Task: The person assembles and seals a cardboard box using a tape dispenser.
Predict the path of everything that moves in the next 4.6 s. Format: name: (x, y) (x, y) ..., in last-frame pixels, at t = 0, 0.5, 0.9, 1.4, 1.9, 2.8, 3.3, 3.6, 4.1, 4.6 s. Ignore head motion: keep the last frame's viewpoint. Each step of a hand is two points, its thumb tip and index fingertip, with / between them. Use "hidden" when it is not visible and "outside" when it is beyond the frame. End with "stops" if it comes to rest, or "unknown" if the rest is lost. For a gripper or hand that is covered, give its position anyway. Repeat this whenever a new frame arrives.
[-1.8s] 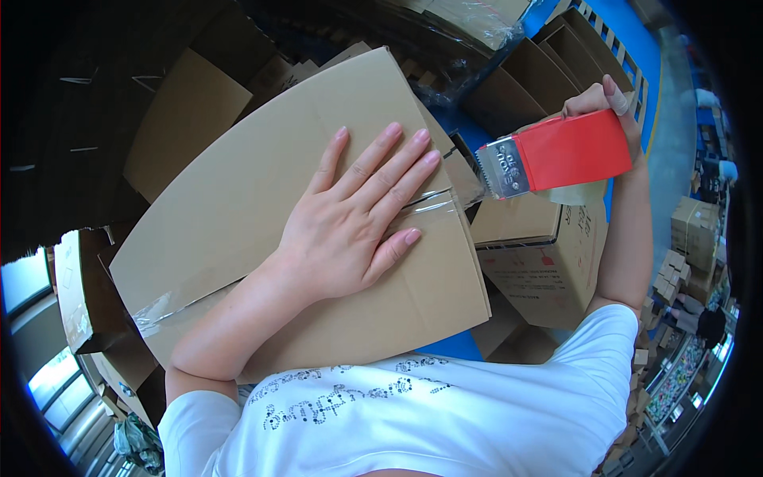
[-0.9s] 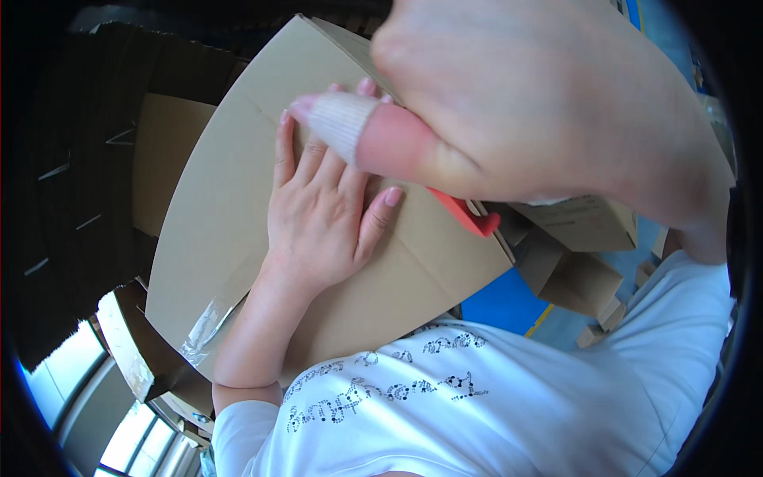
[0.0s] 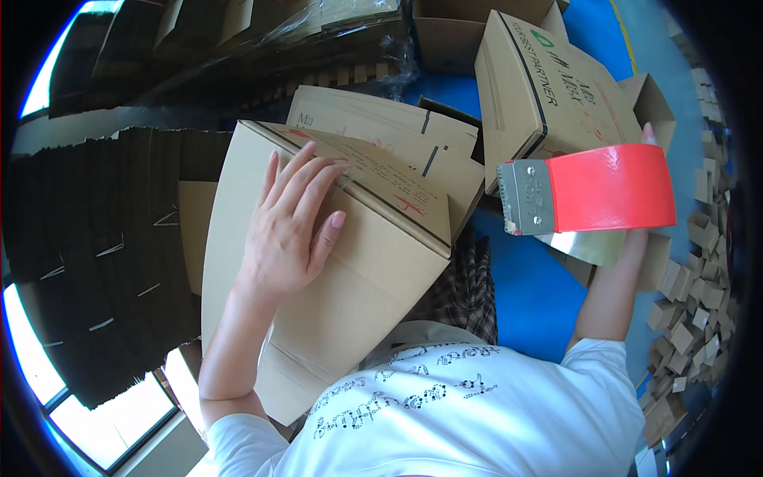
large brown cardboard box: (328, 256) (327, 257) (328, 260) (311, 267) stops
red tape dispenser with clear tape roll: (587, 197) (566, 189) (568, 188) (500, 350) (401, 423) (342, 422) (333, 424) (335, 418) (356, 429) (412, 343)
left hand: (339, 210)/(333, 168) (362, 189)/(361, 177) (356, 164)/(360, 162) (444, 400)/(364, 314) (372, 441)/(377, 401) (330, 440)/(318, 408) (336, 450)/(301, 412) (315, 451)/(283, 405) (291, 424)/(296, 415) (303, 318)/(322, 315)
right hand: (647, 145)/(628, 123) (635, 184)/(595, 155) (647, 209)/(595, 162) (600, 312)/(545, 297) (462, 442)/(426, 390) (408, 439)/(347, 405) (367, 437)/(351, 401) (348, 449)/(351, 414) (371, 461)/(387, 436) (452, 390)/(477, 339)

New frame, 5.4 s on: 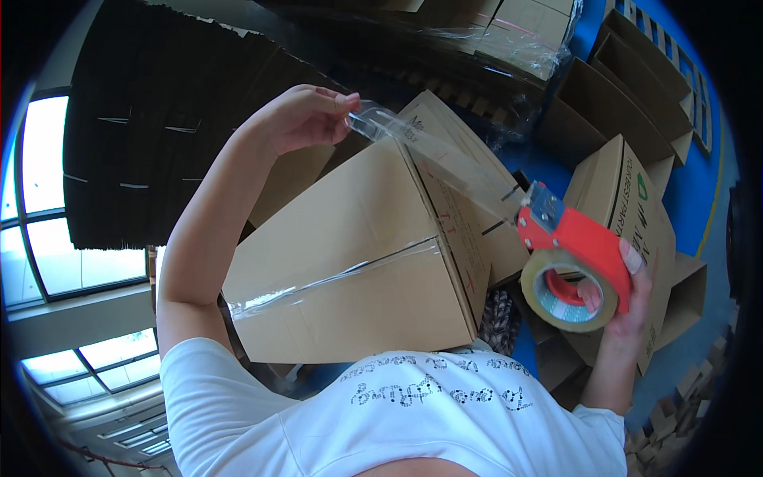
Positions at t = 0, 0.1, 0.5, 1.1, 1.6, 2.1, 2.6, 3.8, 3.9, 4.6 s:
large brown cardboard box: (364, 262) (364, 262) (364, 262) (364, 262) (364, 262) (364, 262) (366, 257) (377, 257) stops
red tape dispenser with clear tape roll: (572, 262) (570, 280) (526, 314) (509, 310) (502, 313) (496, 314) (505, 319) (523, 393) (514, 399) (479, 389)
left hand: (364, 90)/(362, 101) (370, 97)/(365, 107) (393, 115)/(384, 121) (384, 113)/(379, 122) (383, 111)/(381, 120) (383, 116)/(381, 125) (394, 113)/(392, 122) (387, 89)/(384, 96) stops
right hand: (634, 246)/(594, 251) (636, 273)/(592, 279) (589, 347)/(560, 335) (574, 321)/(537, 328) (561, 322)/(513, 316) (557, 318)/(508, 314) (565, 324)/(512, 311) (559, 431)/(537, 419) (552, 435)/(531, 428) (499, 429)/(496, 417)

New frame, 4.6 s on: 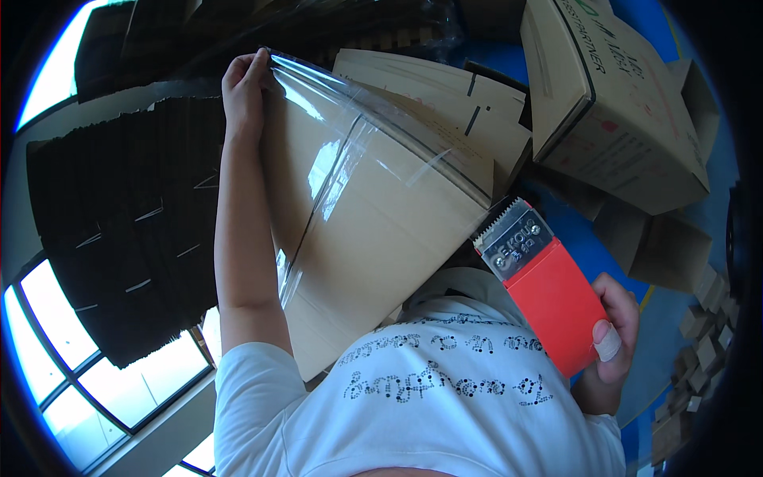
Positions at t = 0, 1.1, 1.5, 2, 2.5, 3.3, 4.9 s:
large brown cardboard box: (358, 209) (338, 202) (353, 200) (352, 197) (345, 201) (344, 193) (341, 198)
red tape dispenser with clear tape roll: (544, 289) (550, 265) (543, 266) (547, 267) (547, 265) (548, 263) (552, 262)
left hand: (263, 50)/(269, 58) (269, 56)/(273, 65) (269, 56)/(279, 66) (272, 67)/(278, 75) (253, 41)/(269, 27) (285, 58)/(299, 66) (284, 66)/(292, 71)
right hand: (598, 328)/(586, 315) (599, 286)/(591, 283) (593, 284)/(583, 286) (595, 284)/(583, 287) (592, 274)/(585, 282) (594, 271)/(587, 280) (597, 269)/(590, 280)

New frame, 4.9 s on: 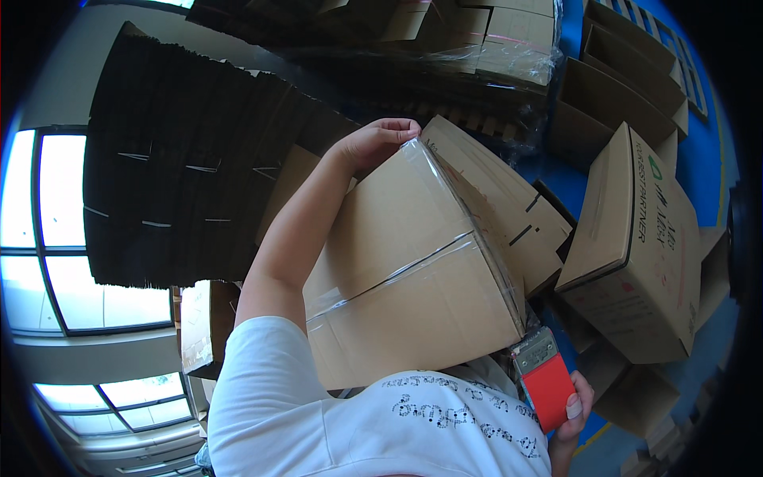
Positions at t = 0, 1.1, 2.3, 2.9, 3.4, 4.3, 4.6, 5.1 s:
large brown cardboard box: (411, 268) (416, 266) (424, 296) (422, 305) (421, 296) (416, 281) (407, 291) (458, 335)
red tape dispenser with clear tape roll: (544, 379) hidden (537, 389) (535, 401) (537, 401) (586, 355) (567, 354) (568, 354)
left hand: (415, 129)/(418, 137) (400, 159)/(428, 147) (435, 123)/(430, 132) (435, 125)/(432, 134) (442, 126)/(439, 130) (420, 108)/(416, 102) (404, 105)/(396, 107) (499, 335)/(513, 332)

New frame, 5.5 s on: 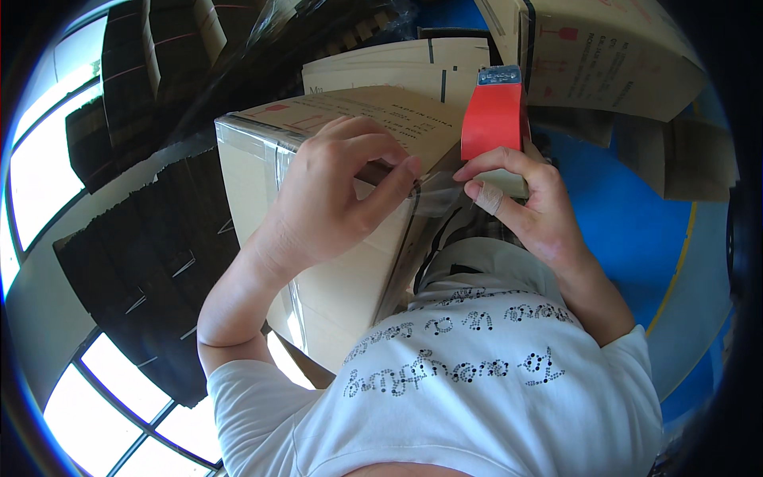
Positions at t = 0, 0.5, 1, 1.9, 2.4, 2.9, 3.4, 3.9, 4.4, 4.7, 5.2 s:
large brown cardboard box: (340, 221) (338, 221) (337, 212) (340, 200) (342, 209) (349, 226) (329, 218) (341, 232) stops
red tape dispenser with clear tape roll: (495, 125) (492, 132) (475, 133) (479, 129) (467, 145) (477, 147) (485, 151) (550, 263) (384, 365) (357, 389) (324, 379)
left hand: (404, 168)/(398, 169) (424, 191)/(398, 174) (403, 176)/(388, 172) (365, 171)/(393, 157) (365, 158)/(380, 151) (349, 137)/(361, 112) (406, 154)/(390, 133) (336, 257)/(343, 228) (356, 352)/(365, 351) (353, 389)/(359, 387) (344, 409)/(349, 409)
right hand: (468, 189)/(467, 180) (460, 216)/(467, 195) (438, 212)/(446, 198) (448, 196)/(450, 180) (447, 228)/(415, 179) (456, 216)/(430, 165) (498, 204)/(476, 152) (649, 305)/(582, 234) (361, 394)/(363, 352) (318, 413)/(343, 376) (279, 421)/(293, 368)

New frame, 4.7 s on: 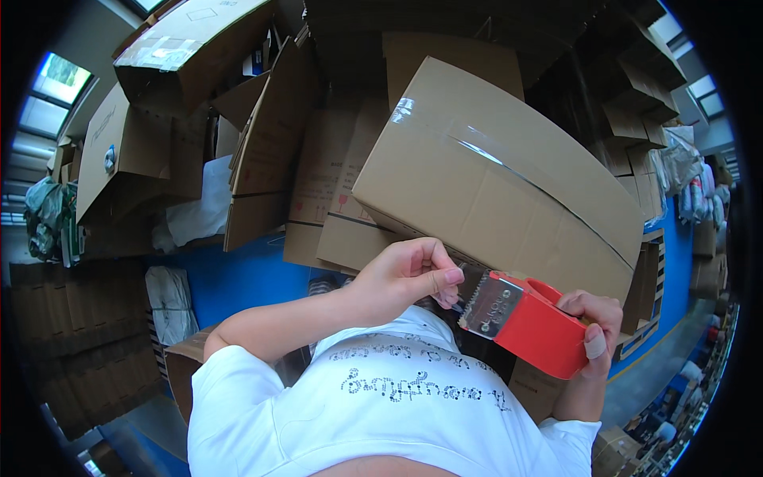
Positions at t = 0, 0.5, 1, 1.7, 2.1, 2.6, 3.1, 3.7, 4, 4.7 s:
red tape dispenser with clear tape roll: (527, 322) (593, 320) (405, 332) (317, 259) (325, 260) (338, 271) (344, 263) (348, 258) (344, 256) (337, 256)
left hand: (454, 276)/(448, 280) (252, 176)/(249, 188) (396, 46)/(403, 52) (465, 51)/(468, 59) (471, 52)/(472, 58) (472, 57)/(476, 63) (472, 58)/(471, 65) (458, 51)/(460, 38) (424, 87)/(440, 59) (375, 179)/(402, 182)
right hand: (587, 325)/(565, 319) (644, 334)/(621, 308) (364, 399)/(439, 383) (258, 278)/(305, 297) (273, 273)/(314, 291) (292, 284)/(326, 300) (297, 277)/(329, 290) (312, 274)/(335, 283) (309, 271)/(332, 282) (303, 273)/(328, 286)

